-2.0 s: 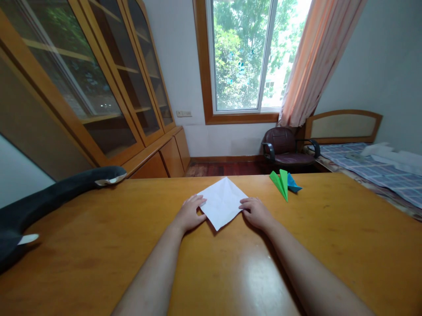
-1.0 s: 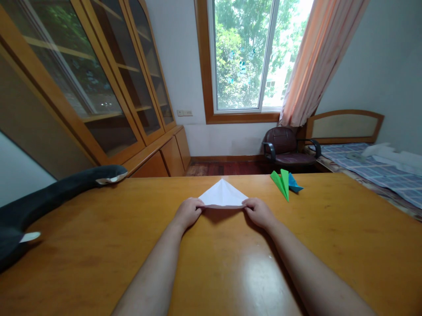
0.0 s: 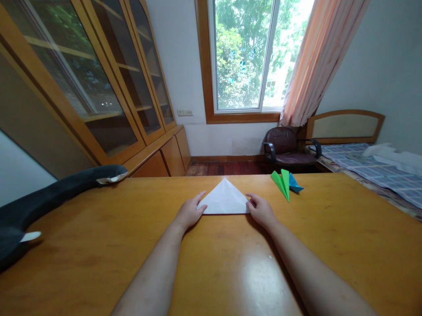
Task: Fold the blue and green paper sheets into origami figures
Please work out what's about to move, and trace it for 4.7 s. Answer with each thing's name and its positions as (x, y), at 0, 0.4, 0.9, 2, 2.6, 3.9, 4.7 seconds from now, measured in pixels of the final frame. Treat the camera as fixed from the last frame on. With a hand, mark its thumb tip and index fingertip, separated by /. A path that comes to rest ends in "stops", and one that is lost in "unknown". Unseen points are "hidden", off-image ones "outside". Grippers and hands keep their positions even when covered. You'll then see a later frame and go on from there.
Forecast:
left hand: (205, 206)/(205, 192) (206, 208)/(208, 203) (217, 211)/(220, 212) (221, 209)/(222, 201) (221, 210)/(220, 200) (182, 220)/(176, 200) (212, 213)/(206, 196)
right hand: (248, 203)/(245, 196) (246, 204)/(243, 206) (242, 206)/(241, 208) (226, 219)/(223, 215) (245, 208)/(244, 213) (249, 205)/(248, 211) (249, 205)/(248, 211)

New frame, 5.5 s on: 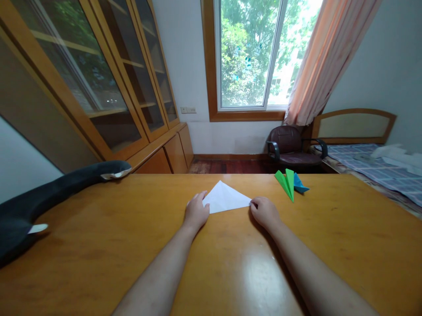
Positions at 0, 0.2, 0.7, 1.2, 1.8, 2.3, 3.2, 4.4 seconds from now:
white paper sheet: (224, 199) (223, 199) (215, 187) (220, 187) (227, 193) (229, 199) stops
left hand: (207, 204)/(207, 192) (204, 203)/(205, 192) (197, 196)/(196, 188) (212, 203)/(217, 201) (232, 220)/(234, 221) (210, 207)/(212, 197) (207, 211)/(214, 212) (209, 205)/(208, 190)
right hand: (253, 204)/(251, 208) (254, 203)/(252, 206) (256, 201)/(253, 197) (254, 201)/(250, 187) (238, 215)/(232, 205) (249, 214)/(237, 206) (249, 213)/(237, 207) (252, 204)/(247, 195)

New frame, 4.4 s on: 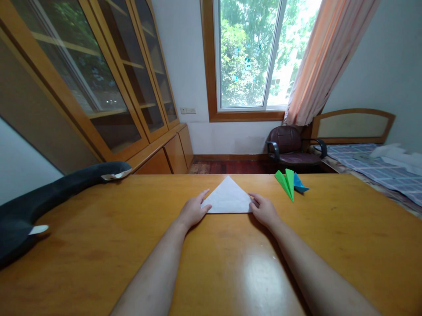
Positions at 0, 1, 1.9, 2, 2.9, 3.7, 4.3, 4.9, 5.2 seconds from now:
left hand: (210, 206)/(209, 190) (223, 210)/(223, 214) (222, 209)/(218, 197) (220, 208)/(215, 196) (212, 208)/(209, 206) (209, 203)/(211, 204) (215, 199)/(218, 202) stops
right hand: (252, 204)/(248, 195) (241, 208)/(240, 212) (240, 207)/(238, 197) (241, 208)/(240, 197) (247, 208)/(246, 203) (249, 202)/(246, 195) (248, 202)/(244, 205) (248, 204)/(243, 206) (245, 205)/(241, 207)

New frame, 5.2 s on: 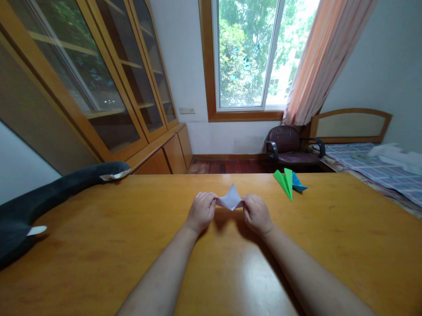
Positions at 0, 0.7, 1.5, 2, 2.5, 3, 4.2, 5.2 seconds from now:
white paper sheet: (231, 200) (231, 203) (233, 189) (221, 184) (233, 187) (234, 191) (231, 193) (248, 185)
left hand: (216, 201)/(218, 202) (222, 206)/(226, 206) (222, 199)/(220, 201) (215, 191)/(212, 195) (228, 198)/(224, 200) (231, 202)/(228, 203) (237, 210)/(236, 205) (203, 190)/(207, 189)
right hand: (244, 204)/(240, 206) (237, 207)/(232, 207) (251, 195)/(248, 196) (234, 207)/(232, 209) (240, 198)/(240, 202) (237, 202)/(239, 210) (233, 206)/(235, 200) (246, 197)/(247, 198)

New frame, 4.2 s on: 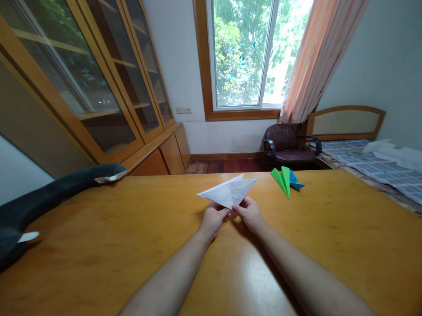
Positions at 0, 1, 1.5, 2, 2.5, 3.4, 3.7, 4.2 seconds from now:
white paper sheet: (229, 192) (245, 184) (227, 209) (227, 210) (227, 211) (234, 219) stops
left hand: (234, 210)/(233, 204) (200, 191)/(204, 189) (223, 206)/(210, 187) (224, 206)/(223, 198) (222, 207)/(221, 197) (227, 220)/(231, 201) (227, 219)/(227, 193) (211, 198)/(208, 188)
right hand: (231, 206)/(232, 200) (243, 196)/(245, 197) (237, 203)/(237, 199) (237, 203)/(240, 202) (237, 203)/(240, 203) stops

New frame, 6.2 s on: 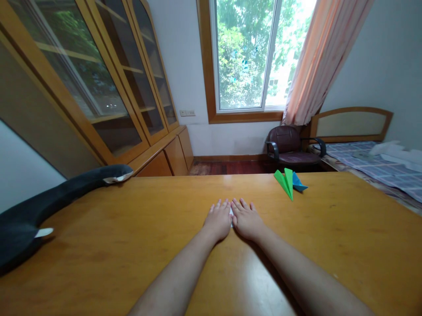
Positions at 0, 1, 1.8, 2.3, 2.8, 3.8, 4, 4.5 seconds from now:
white paper sheet: (231, 215) (231, 213) (229, 211) (228, 210) (230, 210) (230, 209) (230, 206) (230, 203)
left hand: (231, 214)/(231, 203) (229, 215)/(230, 210) (232, 227)/(228, 215) (229, 221)/(226, 213) (229, 217)/(226, 213) (229, 208)/(226, 215) (227, 205)/(225, 213) (229, 212)/(226, 213)
right hand: (232, 216)/(230, 203) (236, 214)/(235, 207) (238, 218)/(234, 210) (242, 220)/(232, 211) (242, 210)/(237, 210) (237, 213)/(232, 207) (233, 213)/(229, 213) (237, 210)/(234, 209)

